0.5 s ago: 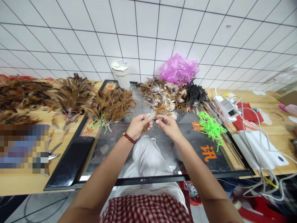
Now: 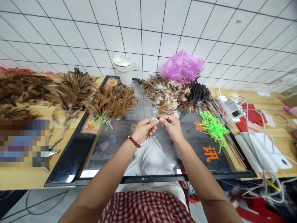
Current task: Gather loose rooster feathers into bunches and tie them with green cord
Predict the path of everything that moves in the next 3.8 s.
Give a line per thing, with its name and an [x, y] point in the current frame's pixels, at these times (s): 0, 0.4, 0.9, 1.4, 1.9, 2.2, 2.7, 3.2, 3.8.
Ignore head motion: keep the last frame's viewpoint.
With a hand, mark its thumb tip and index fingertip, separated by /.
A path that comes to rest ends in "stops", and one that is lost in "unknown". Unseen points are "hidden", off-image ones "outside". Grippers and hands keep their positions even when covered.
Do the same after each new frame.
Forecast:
small bunch of brown and white feathers: [153, 125] [153, 125] [153, 126] [157, 128] [158, 128] [159, 128] [155, 124] [157, 125] [158, 126]
left hand: [159, 122]/[155, 124] [159, 121]/[156, 123] [159, 123]/[156, 126] [161, 128]/[158, 132] [162, 127]/[161, 124] [163, 129]/[163, 133] [159, 122]/[156, 127] [160, 125]/[159, 129] [161, 126]/[160, 130]
right hand: [161, 118]/[161, 120] [160, 122]/[160, 124] [158, 124]/[159, 123] [159, 129]/[157, 121] [161, 127]/[162, 127] [160, 126]/[160, 126] [159, 125]/[154, 117] [160, 124]/[156, 117] [159, 124]/[157, 122]

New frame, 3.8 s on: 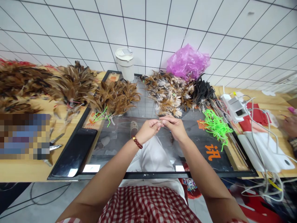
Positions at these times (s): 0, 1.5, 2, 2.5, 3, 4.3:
left hand: [164, 123]/[163, 128] [161, 119]/[158, 125] [162, 122]/[161, 127] [163, 123]/[160, 128] [164, 124]/[161, 129] [166, 116]/[164, 120]
right hand: [162, 122]/[160, 119] [160, 124]/[156, 114] [161, 122]/[159, 116] [162, 123]/[160, 118] [162, 122]/[162, 124] [174, 113]/[174, 113]

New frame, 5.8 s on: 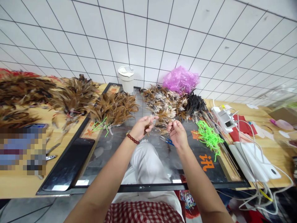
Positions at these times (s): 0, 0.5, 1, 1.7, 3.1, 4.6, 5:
small bunch of brown and white feathers: [152, 122] [163, 127] [162, 126] [162, 128] [160, 126] [164, 129] [157, 125]
left hand: [154, 119]/[152, 123] [163, 126]/[162, 129] [161, 124]/[159, 129] [161, 127]/[160, 132] [161, 123]/[160, 128] [164, 128]/[164, 135] [158, 121]/[158, 127]
right hand: [174, 123]/[175, 124] [171, 125]/[172, 125] [164, 129]/[164, 124] [171, 128]/[168, 128] [169, 126]/[166, 124] [168, 126]/[167, 128] [169, 125]/[166, 125]

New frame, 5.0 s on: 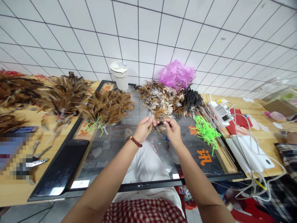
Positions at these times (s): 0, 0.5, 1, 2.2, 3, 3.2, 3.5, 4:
small bunch of brown and white feathers: [154, 122] [144, 120] [141, 118] [156, 125] [159, 125] [159, 125] [161, 126] [149, 120]
left hand: [154, 118]/[154, 124] [144, 112]/[145, 112] [141, 112]/[143, 117] [156, 124]/[156, 129] [160, 126]/[159, 131] [160, 124]/[158, 129] [163, 126]/[160, 132] [151, 117]/[151, 122]
right hand: [165, 122]/[163, 122] [163, 125]/[160, 122] [152, 133]/[150, 130] [160, 126]/[158, 126] [162, 125]/[160, 126] [162, 124]/[161, 120] [161, 124]/[161, 126] [167, 126]/[165, 125]

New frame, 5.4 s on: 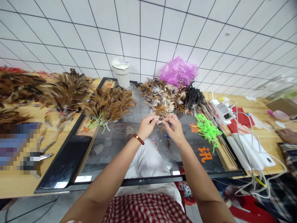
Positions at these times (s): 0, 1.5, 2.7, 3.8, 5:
small bunch of brown and white feathers: [159, 120] [160, 122] [161, 122] [159, 122] [153, 117]
right hand: [164, 122]/[162, 122] [167, 122]/[163, 117] [164, 122]/[161, 116] [165, 124]/[162, 125] [162, 128]/[160, 127]

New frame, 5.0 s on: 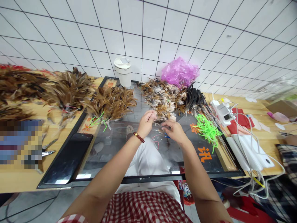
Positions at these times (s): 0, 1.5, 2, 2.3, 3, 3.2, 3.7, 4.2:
small bunch of brown and white feathers: [154, 116] [160, 120] [162, 119] [162, 119] [162, 119] [162, 120] [162, 123] [162, 123]
left hand: [155, 114]/[156, 120] [160, 119]/[162, 122] [161, 120]/[162, 124] [162, 120]/[162, 125] [162, 120]/[162, 125] [163, 120]/[163, 126] [165, 120]/[165, 126] [166, 122]/[163, 129]
right hand: [163, 127]/[161, 126] [161, 122]/[165, 118] [166, 119]/[166, 119] [164, 121]/[164, 118] [167, 120]/[166, 120] [166, 120]/[165, 120] [165, 120]/[165, 121] [165, 121]/[162, 119]

